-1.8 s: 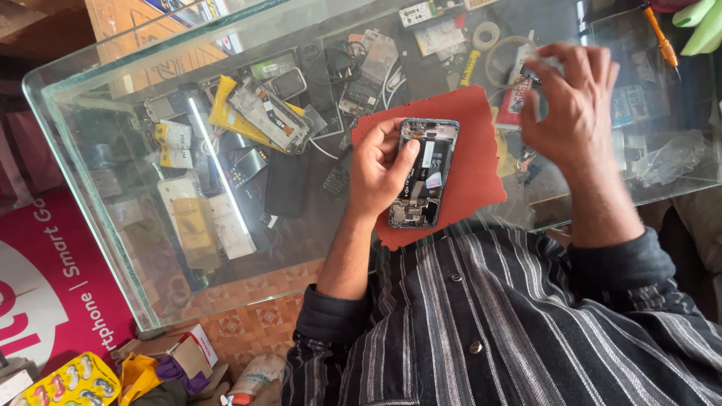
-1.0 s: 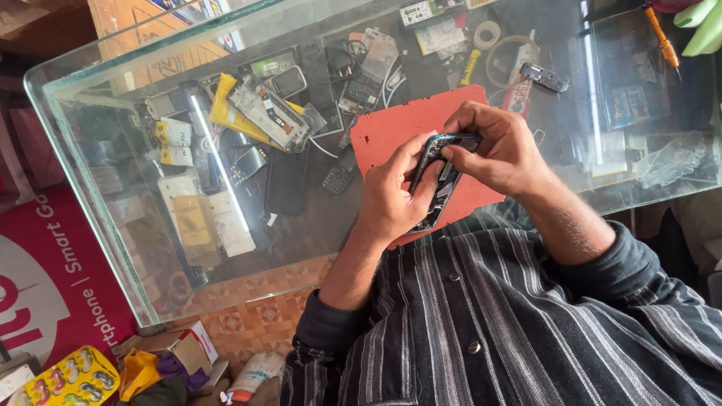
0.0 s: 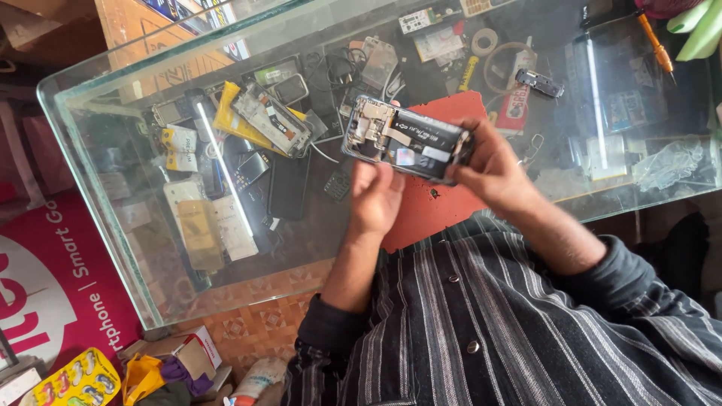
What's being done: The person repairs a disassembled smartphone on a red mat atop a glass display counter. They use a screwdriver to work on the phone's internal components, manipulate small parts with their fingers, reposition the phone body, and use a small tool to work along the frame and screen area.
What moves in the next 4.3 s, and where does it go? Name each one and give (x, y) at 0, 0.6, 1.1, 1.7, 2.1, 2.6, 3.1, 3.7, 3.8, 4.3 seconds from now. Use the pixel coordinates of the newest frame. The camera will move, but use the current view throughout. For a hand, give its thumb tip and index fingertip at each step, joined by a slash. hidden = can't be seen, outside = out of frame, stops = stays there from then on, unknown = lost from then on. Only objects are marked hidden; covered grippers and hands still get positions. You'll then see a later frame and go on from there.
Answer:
blue smartphone body: (407, 140) (407, 139) (394, 139) (403, 141) (402, 129) (421, 127) (424, 120) (429, 112) stops
left hand: (381, 164)/(380, 115) (413, 150)/(402, 115) (341, 130)/(383, 93) (395, 147)/(365, 107) (439, 142)/(388, 123) (456, 137)/(407, 123) (401, 135)/(410, 120) (395, 114)/(418, 113) (394, 112)/(419, 112) (391, 107)/(418, 111)
right hand: (450, 171)/(448, 127) (421, 138)/(416, 123) (463, 162)/(471, 163) (441, 168)/(427, 141) (450, 156)/(443, 126) (465, 148)/(465, 121) (452, 154)/(458, 123) (456, 136)/(462, 112) (455, 137)/(461, 112) (449, 143)/(467, 120)

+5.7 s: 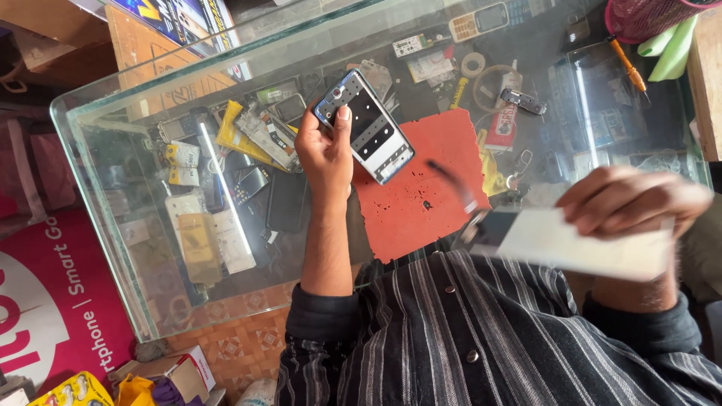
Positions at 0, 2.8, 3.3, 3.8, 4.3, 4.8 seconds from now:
blue smartphone body: (364, 127) (387, 175) (391, 174) (392, 174) (399, 175) (399, 177)
display panel with flex cable: (570, 240) (556, 98) stops
thin metal tool: hidden hidden hidden hidden (437, 132) (415, 130)
left hand: (345, 110)/(340, 101) (376, 142)/(370, 118) (379, 141)/(372, 118) (379, 141)/(373, 116) (392, 155)/(370, 112) (394, 158)/(372, 113)

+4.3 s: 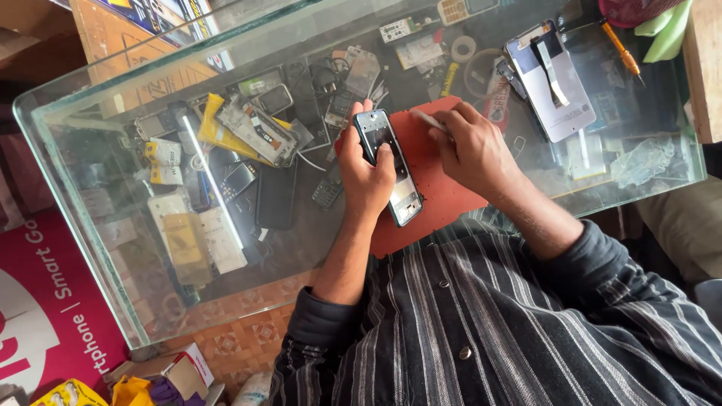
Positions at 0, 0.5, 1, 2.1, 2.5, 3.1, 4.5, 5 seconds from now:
thin metal tool: (429, 121) (406, 119) (407, 121) (401, 115) (413, 132) (435, 191) (429, 196) (434, 202)
left hand: (382, 146)/(359, 102) (385, 149)/(361, 103) (385, 149)/(363, 103) (383, 149)/(365, 105) (383, 146)/(364, 103) (382, 143)/(359, 101) (387, 165)/(350, 105) (385, 166)/(350, 108)
right hand: (438, 135)/(439, 121) (414, 126)/(409, 116) (408, 127)/(404, 112) (408, 130)/(401, 115) (422, 150)/(410, 134) (444, 204)/(434, 193) (441, 215)/(436, 208) (440, 219)/(434, 207)

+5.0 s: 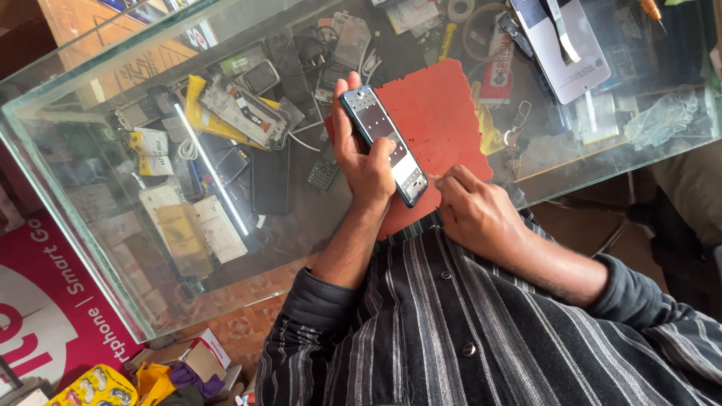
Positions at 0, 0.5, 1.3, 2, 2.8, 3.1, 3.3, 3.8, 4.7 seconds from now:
thin metal tool: (435, 177) (435, 173) (426, 161) (378, 93) (379, 89) (379, 90) (379, 89) (387, 95) (394, 107)
right hand: (443, 195)/(436, 183) (443, 188)/(434, 175) (436, 177)/(425, 163) (393, 115)/(380, 99) (394, 108)/(385, 95) (394, 110)/(385, 97) (394, 110)/(385, 97) (400, 115)/(389, 98) (407, 127)/(390, 107)

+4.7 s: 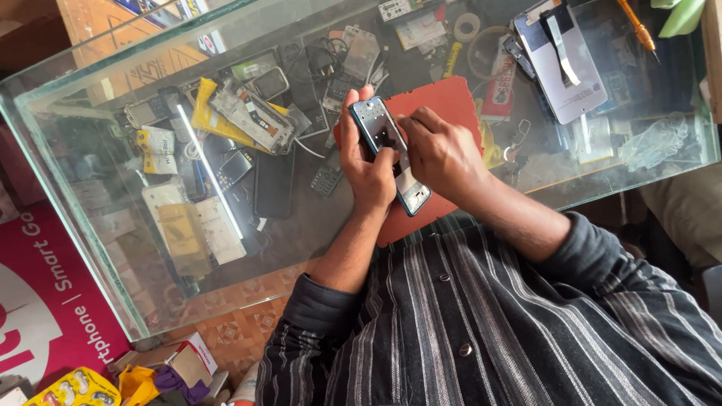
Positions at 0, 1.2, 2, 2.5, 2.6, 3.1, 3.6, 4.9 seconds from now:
blue smartphone body: (390, 156) (391, 152) (379, 130) (381, 139) stops
thin metal tool: (399, 118) (404, 121) (439, 115) (426, 125) (419, 121) (400, 108) stops
left hand: (388, 151)/(353, 91) (387, 147)/(356, 85) (370, 122)/(343, 58) (381, 134)/(339, 72) (383, 138)/(340, 69) (383, 139)/(346, 72) stops
right hand: (411, 139)/(396, 119) (413, 137)/(402, 125) (444, 126)/(441, 120) (423, 127)/(421, 115) (418, 124)/(419, 113) (408, 120)/(403, 111) stops

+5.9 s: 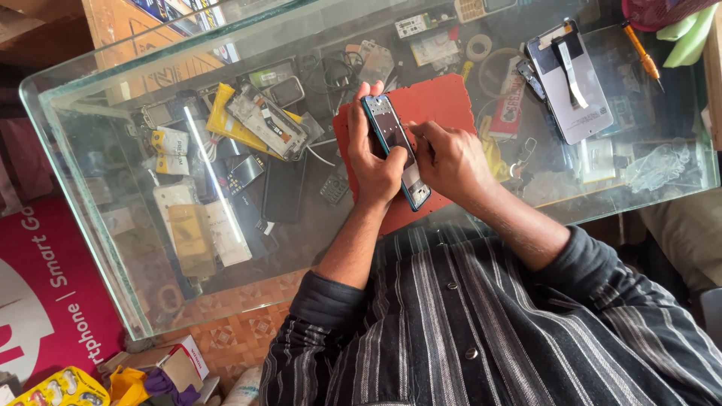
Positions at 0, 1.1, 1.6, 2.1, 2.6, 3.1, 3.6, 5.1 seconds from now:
thin metal tool: (412, 126) (418, 142) (418, 145) (417, 142) (414, 136) stops
right hand: (423, 144)/(415, 132) (428, 154)/(431, 154) (430, 160)/(424, 151) (427, 155)/(420, 147) (423, 149)/(419, 142) (420, 146)/(418, 137) (420, 146)/(420, 141) (425, 151)/(421, 144)

